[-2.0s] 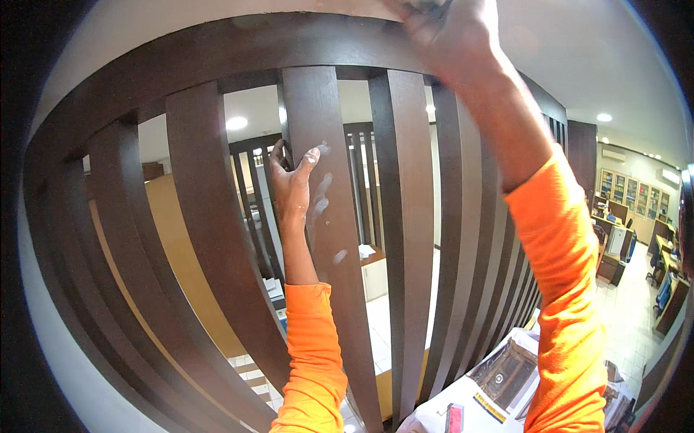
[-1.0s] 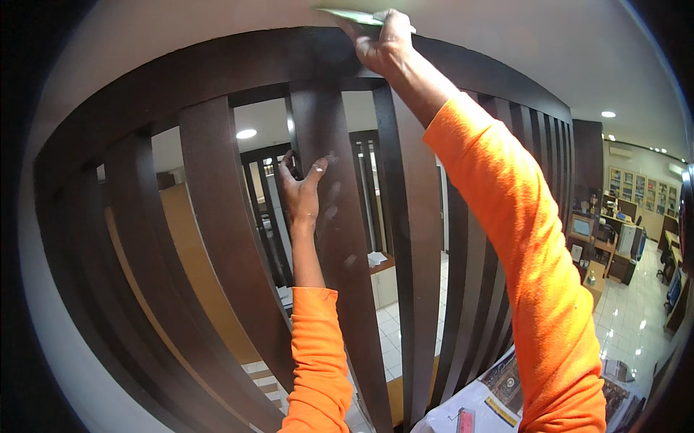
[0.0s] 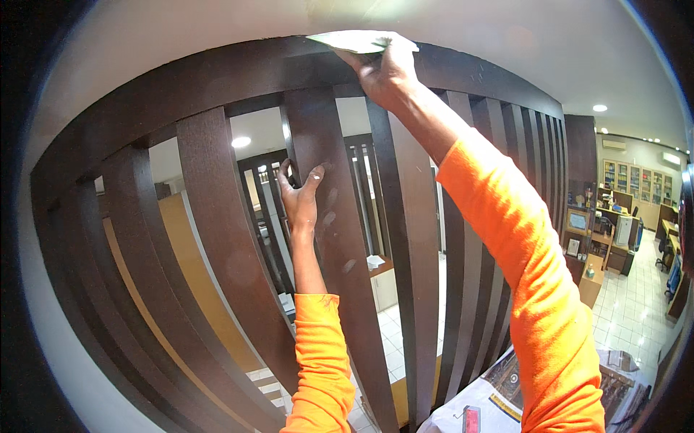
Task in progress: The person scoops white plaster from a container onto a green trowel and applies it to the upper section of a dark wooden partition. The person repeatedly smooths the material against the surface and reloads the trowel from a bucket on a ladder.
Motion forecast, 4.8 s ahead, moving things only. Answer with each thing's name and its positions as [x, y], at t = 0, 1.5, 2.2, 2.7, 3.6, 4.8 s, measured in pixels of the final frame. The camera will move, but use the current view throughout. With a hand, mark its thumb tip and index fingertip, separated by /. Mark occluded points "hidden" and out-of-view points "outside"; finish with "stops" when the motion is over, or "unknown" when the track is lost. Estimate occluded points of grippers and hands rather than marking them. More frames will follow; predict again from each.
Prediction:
green plastic trowel: [360, 41] [341, 36] [418, 76] [510, 153] [450, 308] outside
left hand: [321, 169]/[289, 163] [318, 170]/[289, 164] [326, 165]/[298, 157] [312, 173]/[287, 166] [453, 349]/[453, 337] outside
right hand: [385, 30]/[365, 28] [355, 28]/[341, 20] outside [539, 212]/[529, 195] [474, 341]/[468, 329] [471, 375]/[463, 366]

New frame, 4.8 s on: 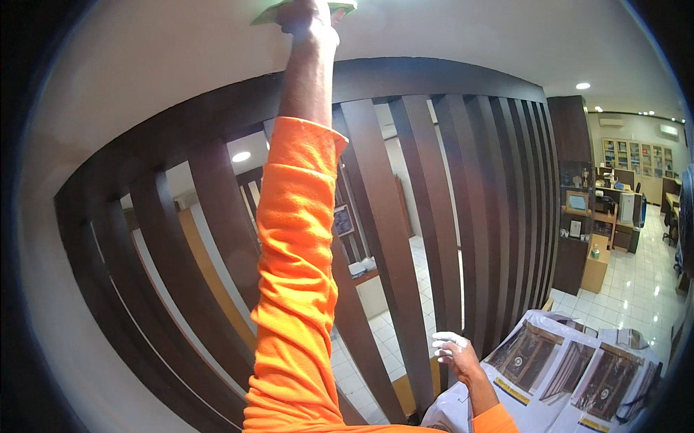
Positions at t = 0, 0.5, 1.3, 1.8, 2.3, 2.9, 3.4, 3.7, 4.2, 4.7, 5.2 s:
green plastic trowel: [304, 9] [296, 34] [286, 72] [307, 79] [301, 70] [303, 19] [332, 80] [356, 134] [391, 221] [500, 245] [453, 229]
right hand: [444, 344]/[436, 337] [455, 358]/[446, 347] [445, 369]/[436, 360] [467, 373]/[461, 362] [472, 372]/[466, 364] [467, 378]/[462, 369] [464, 375]/[459, 367] [464, 374]/[459, 367] [450, 326]/[450, 292] [512, 270]/[510, 255] [440, 264]/[439, 254]

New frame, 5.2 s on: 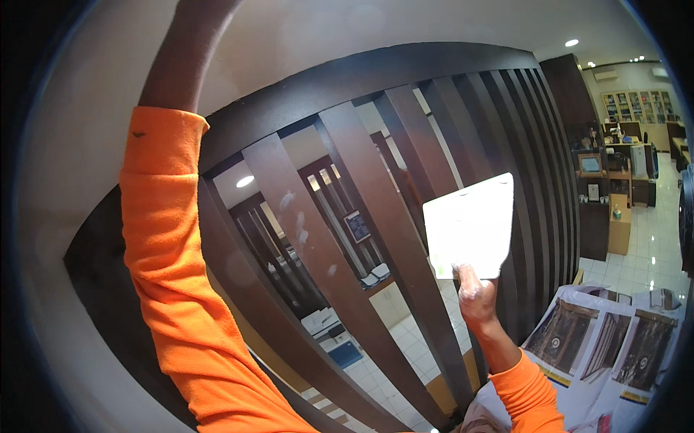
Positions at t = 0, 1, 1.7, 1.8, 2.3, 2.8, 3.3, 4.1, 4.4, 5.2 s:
green plastic trowel: [470, 228] [502, 130] [372, 26] [331, 26] [281, 14] [260, 20] [237, 29] hidden hidden [263, 35]
left hand: outside outside [440, 1]/outside [455, 1]/outside [475, 14]/outside [460, 4]/outside [474, 35]/outside [471, 62]/[461, 21] [462, 24]/outside [455, 70]/[449, 22]
right hand: [459, 269]/[456, 258] [497, 238]/[485, 201] [419, 122]/[385, 91] [364, 89]/[333, 63] [269, 56]/[267, 42] [234, 30]/[251, 16] [216, 60]/[253, 46] [200, 12]/[211, 1] [189, 11]/[189, 14] [250, 24]/[234, 27]

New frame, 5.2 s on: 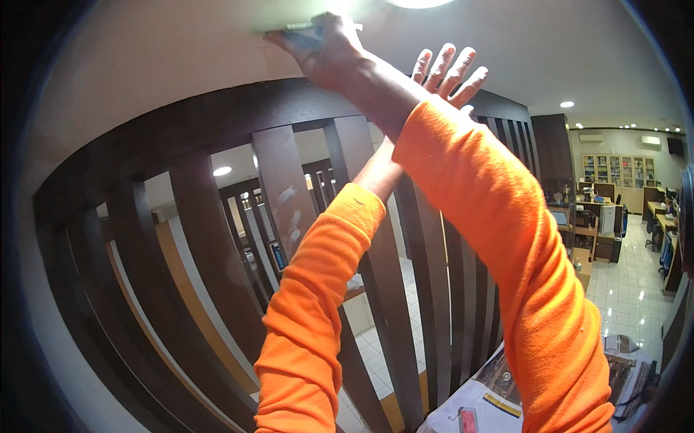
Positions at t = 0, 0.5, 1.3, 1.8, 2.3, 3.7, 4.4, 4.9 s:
green plastic trowel: [320, 27] [311, 4] outside hidden hidden hidden [642, 310] [632, 338]
left hand: [473, 112]/[483, 73] [493, 75]/[490, 44] [517, 94]/[529, 49] [477, 110]/[494, 67] [488, 58]/[485, 12] outside [451, 18]/outside [475, 68]/[452, 35]
right hand: [315, 12]/[295, 8] outside outside outside outside unknown

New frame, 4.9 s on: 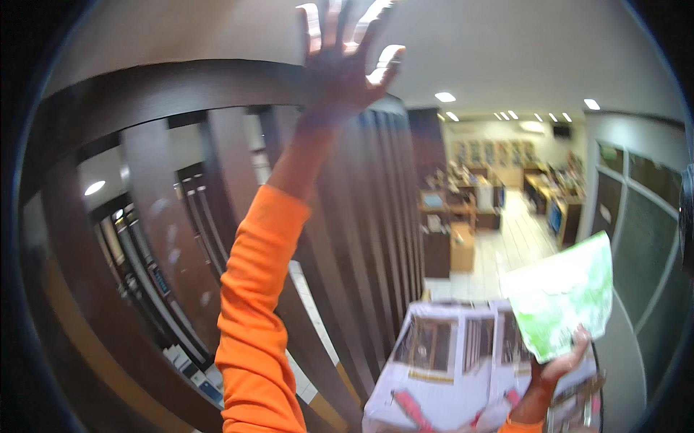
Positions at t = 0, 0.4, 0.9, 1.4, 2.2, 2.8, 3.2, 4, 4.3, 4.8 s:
green plastic trowel: [560, 297] [538, 313] [543, 359] outside [587, 419] outside [527, 430] [543, 425] [533, 429] outside
metal putty knife: hidden outside outside outside hidden hidden hidden [594, 422] [590, 427] outside
left hand: [393, 57]/[380, 20] [481, 330]/[492, 303] [527, 369]/[531, 351] [538, 412]/[543, 422] [583, 407]/[595, 398] [564, 426]/[578, 416] [555, 392]/[554, 411] [565, 430]/[549, 432] [565, 430]/outside outside
right hand: [579, 332]/[573, 310] [543, 344]/[546, 327] outside/[598, 426] unknown

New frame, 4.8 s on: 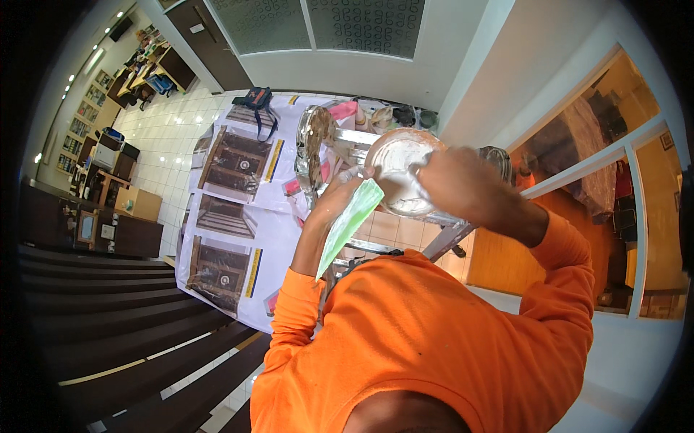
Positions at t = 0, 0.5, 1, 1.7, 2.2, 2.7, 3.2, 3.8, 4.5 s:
green plastic trowel: [347, 225] [356, 238] [364, 253] [357, 248] [327, 210] [330, 219] [310, 216] [333, 233] [344, 141]
metal putty knife: [410, 176] [436, 162] [444, 176] [443, 180] [442, 171] [417, 175] [417, 175] [439, 159] [408, 120]
small round plaster bucket: [404, 172] [410, 175] [415, 180] [413, 176] [404, 157] [409, 149] [401, 157] [399, 157] hidden
left hand: [372, 169]/[378, 180] [375, 177]/[376, 173] [381, 190]/[376, 173] [384, 189]/[379, 170] [369, 163]/[369, 173] [375, 166]/[370, 173] [357, 168]/[361, 176] [345, 169]/[350, 191] [305, 103]/[328, 102]
right hand: [430, 180]/[433, 179] [449, 176]/[449, 165] [458, 199]/[458, 175] [444, 191]/[451, 183] [459, 185]/[460, 174] [424, 202]/[431, 194] [430, 181]/[432, 176] [483, 179]/[463, 182] [441, 172]/[431, 147]

